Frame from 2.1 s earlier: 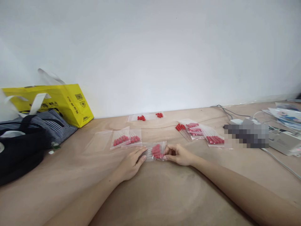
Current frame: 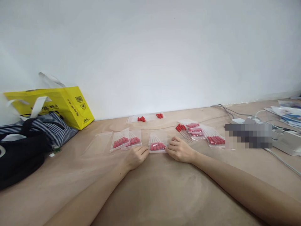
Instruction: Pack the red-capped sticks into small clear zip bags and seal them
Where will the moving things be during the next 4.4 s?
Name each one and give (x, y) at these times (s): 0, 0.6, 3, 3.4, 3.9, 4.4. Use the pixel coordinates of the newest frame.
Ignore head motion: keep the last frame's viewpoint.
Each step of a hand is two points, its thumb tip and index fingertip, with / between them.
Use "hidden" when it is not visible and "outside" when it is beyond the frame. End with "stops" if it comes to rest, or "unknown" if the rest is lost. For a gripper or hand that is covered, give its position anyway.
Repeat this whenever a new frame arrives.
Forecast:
clear zip bag of red-capped sticks: (158, 143) (157, 142) (131, 137) stops
clear zip bag: (99, 143) (99, 143) hidden (115, 131) (157, 159) (156, 156)
left hand: (149, 153)/(151, 154) (160, 152)/(161, 153) unknown
right hand: (167, 151)/(168, 153) (165, 151)/(167, 153) (166, 156)/(165, 156) (170, 147)/(170, 149) (175, 149)/(170, 151) (172, 170)/(163, 164)

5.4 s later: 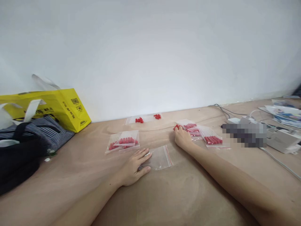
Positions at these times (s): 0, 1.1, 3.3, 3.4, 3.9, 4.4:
red-capped stick: (179, 129) (179, 142) (154, 161) stops
bunch of red-capped sticks: (180, 129) (180, 129) (173, 134) (172, 135) (174, 136) (172, 137)
right hand: (179, 135)/(176, 131) (178, 139)/(183, 131) (175, 141)/(175, 137) (175, 143)/(173, 140) (178, 139)/(175, 136) (177, 136)/(178, 140)

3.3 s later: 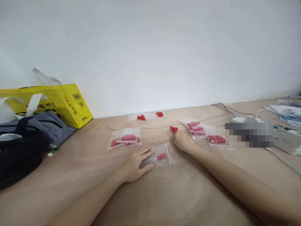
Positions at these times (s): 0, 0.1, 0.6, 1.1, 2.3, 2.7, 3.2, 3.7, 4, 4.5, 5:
red-capped stick: hidden hidden hidden (183, 141) (160, 157) (159, 157) (156, 157) (157, 158) (156, 155) stops
right hand: (178, 139)/(177, 135) (178, 141)/(176, 138) (181, 137)/(178, 134) (180, 134)/(181, 138) (163, 152)/(168, 150) (163, 151)/(164, 151) (163, 153)/(165, 148) (166, 155)/(162, 151) (175, 138)/(175, 138) (177, 129)/(178, 124) (181, 133)/(185, 132)

